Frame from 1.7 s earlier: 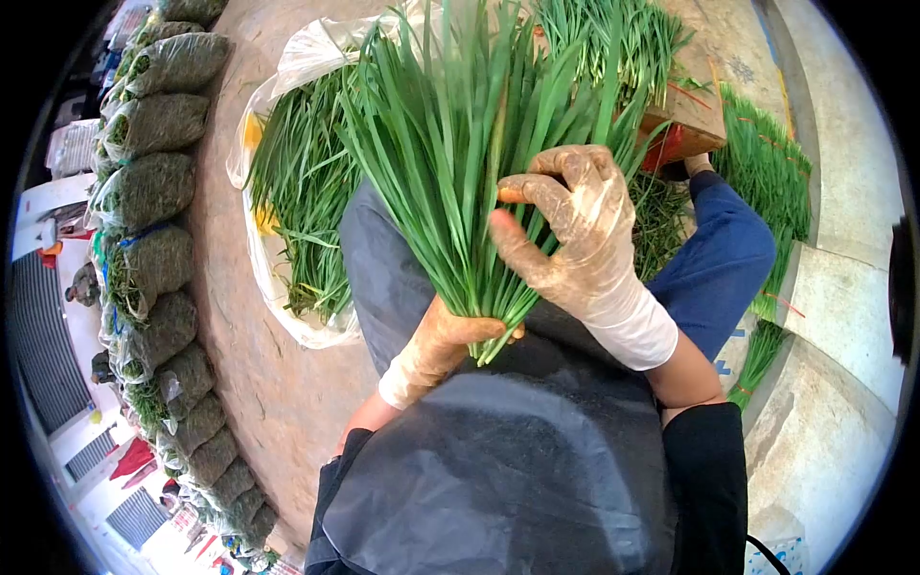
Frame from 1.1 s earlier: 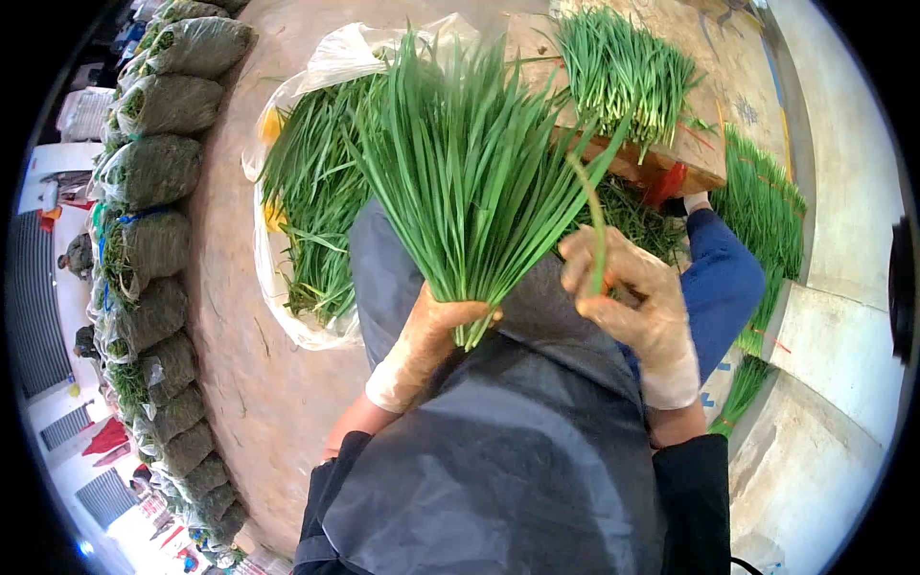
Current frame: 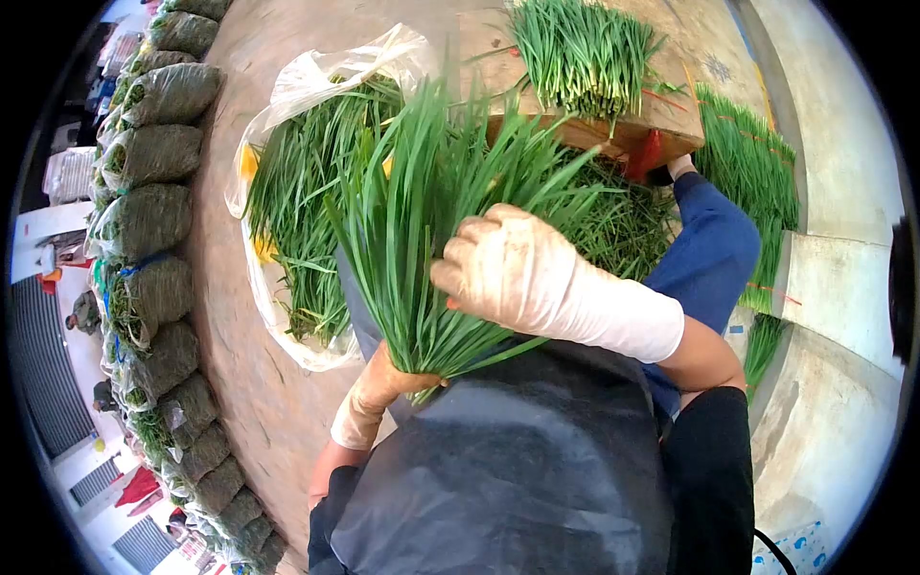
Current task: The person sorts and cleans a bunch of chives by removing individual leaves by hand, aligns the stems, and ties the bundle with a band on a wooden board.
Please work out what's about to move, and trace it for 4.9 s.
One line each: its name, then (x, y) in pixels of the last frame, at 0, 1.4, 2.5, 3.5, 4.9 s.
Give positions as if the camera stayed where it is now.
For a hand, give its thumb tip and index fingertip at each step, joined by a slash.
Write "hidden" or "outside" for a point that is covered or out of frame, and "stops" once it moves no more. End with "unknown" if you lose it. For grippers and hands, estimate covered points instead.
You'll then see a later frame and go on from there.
bunch of green chives: (424, 237) (419, 271) (417, 279) (408, 281) (415, 293)
left hand: (442, 381)/(441, 332) (408, 404)/(411, 350) (390, 414)/(403, 364) (402, 407)/(410, 347) (413, 422)/(421, 350)
right hand: (461, 294)/(460, 272) (544, 233)/(535, 210) (575, 230)/(571, 206) (504, 213)/(507, 190) (536, 323)/(527, 308)

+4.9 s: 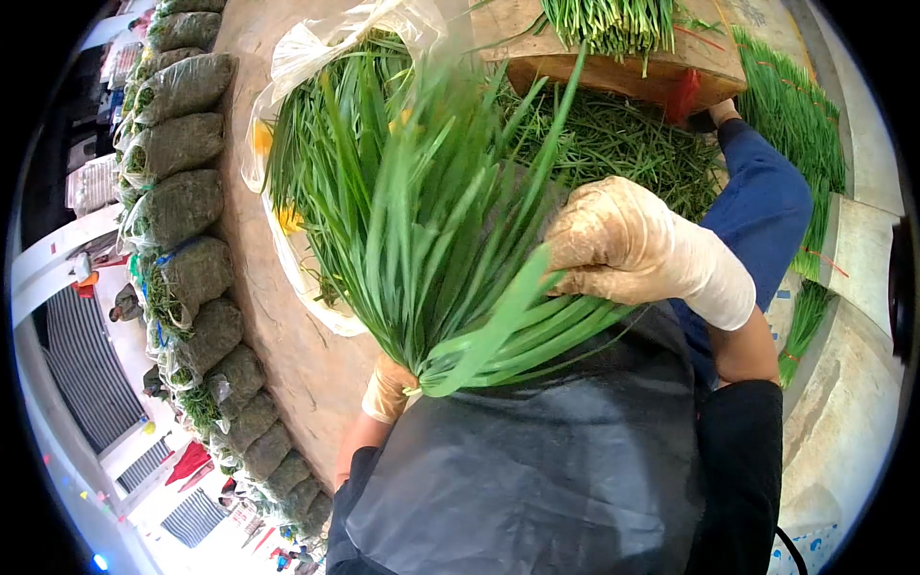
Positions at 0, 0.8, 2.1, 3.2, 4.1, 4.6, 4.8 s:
bunch of green chives: (438, 252) (456, 258) (449, 249) (413, 188) (446, 108) (542, 124) (764, 284)
left hand: (438, 389)/(448, 312) (439, 388)/(455, 312) (430, 375)/(442, 312) (417, 347)/(423, 296) (564, 179)/(538, 118) (614, 202)/(585, 120) (714, 215)/(744, 157)
right hand: (558, 287)/(548, 270) (555, 210)/(520, 166) (630, 195)/(610, 128) (721, 98)/(706, 75) (533, 162)/(543, 87) (563, 169)/(576, 119) (596, 187)/(618, 130)

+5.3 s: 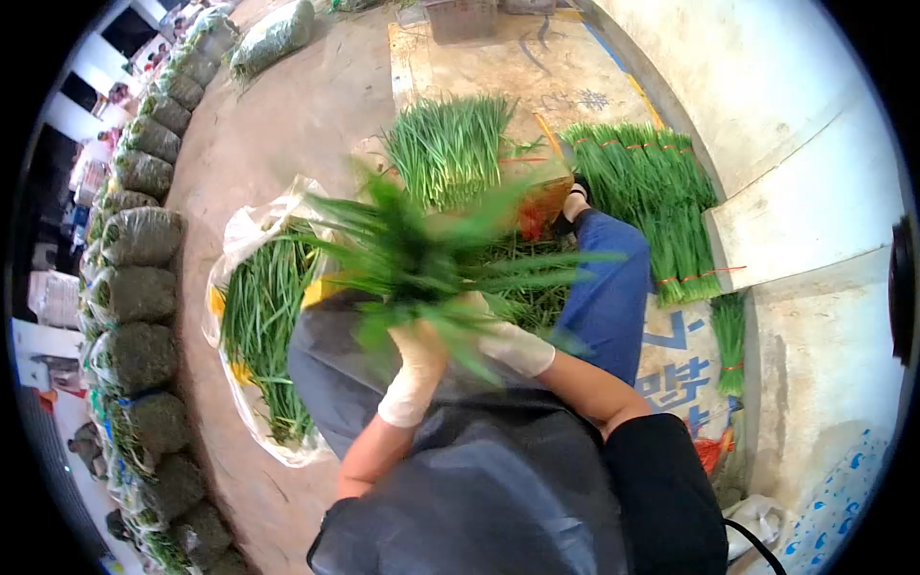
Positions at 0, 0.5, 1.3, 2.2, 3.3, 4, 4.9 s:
bunch of green chives: (431, 266) (423, 120) hidden hidden hidden hidden hidden
left hand: (444, 280)/(425, 254) (373, 116)/(368, 107) (459, 155)/(411, 141) (390, 181)/(386, 184) (411, 139)/(395, 146) (447, 151)/(413, 135) (381, 161)/(370, 163)
right hand: (411, 325)/(410, 272) (405, 149)/(414, 141) (497, 139)/(504, 126) (524, 163)/(527, 160) (443, 129)/(457, 126) (442, 119)/(450, 126) (532, 162)/(537, 154)

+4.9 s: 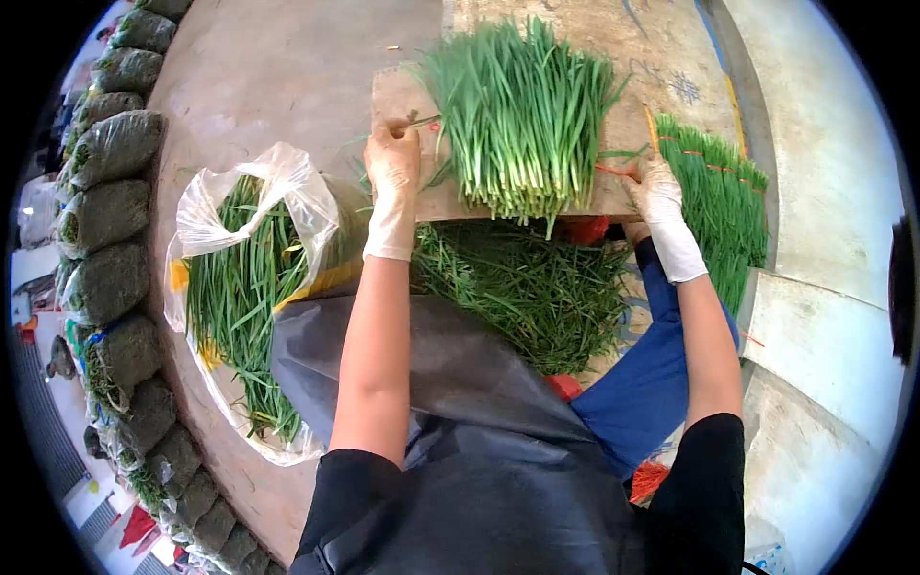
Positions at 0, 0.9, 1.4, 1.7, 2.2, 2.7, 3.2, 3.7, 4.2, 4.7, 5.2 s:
large bundle of trimmed chives: (522, 122) (522, 122) (522, 122) (526, 119) (511, 133) (492, 152) (489, 150) (488, 146) (503, 150) (507, 148) (531, 142)
red tie band: (611, 170) (603, 163) (603, 132) (558, 104) (493, 173) (485, 168) (476, 171) (482, 171) (493, 166) (492, 165) (525, 165)
left hand: (420, 118)/(401, 113) (439, 148)/(430, 145) (424, 152)/(414, 150) (503, 122)/(497, 121) (499, 184)/(493, 177) (466, 174)/(461, 163) (471, 176)/(457, 162) (462, 172)/(462, 167) (477, 125)/(469, 127) (481, 115)/(474, 119) (503, 224)/(480, 180)
right hand: (624, 173)/(633, 164) (617, 166)/(606, 160) (598, 150)/(592, 148) (568, 122)/(560, 121) (506, 173)/(507, 167) (490, 175)/(496, 170) (476, 175)/(483, 171) (475, 179)/(479, 167) (507, 177)/(511, 168) (510, 173)/(515, 171) (568, 181)/(559, 180)

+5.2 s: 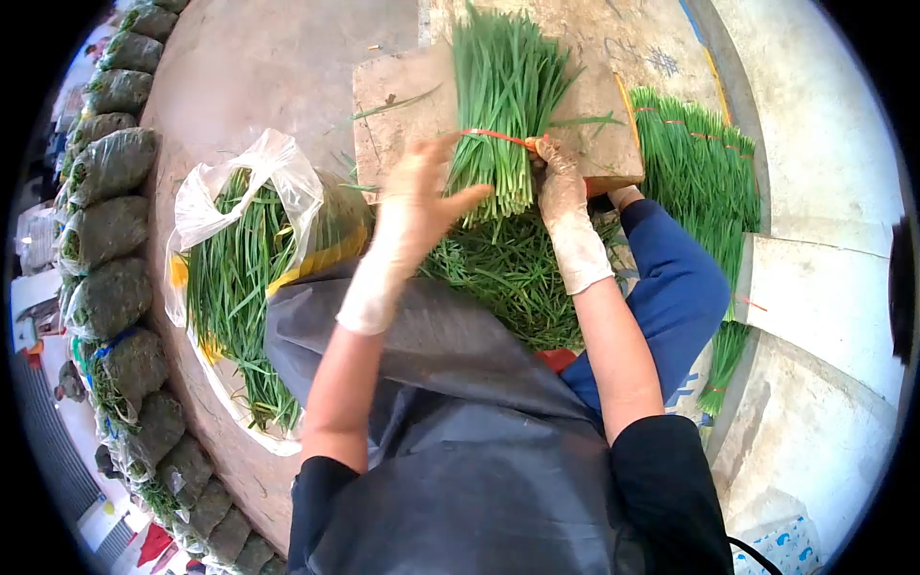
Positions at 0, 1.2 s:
red tie band: (499, 137) (518, 136)
left hand: (473, 182)/(448, 145) (502, 118)/(494, 124)

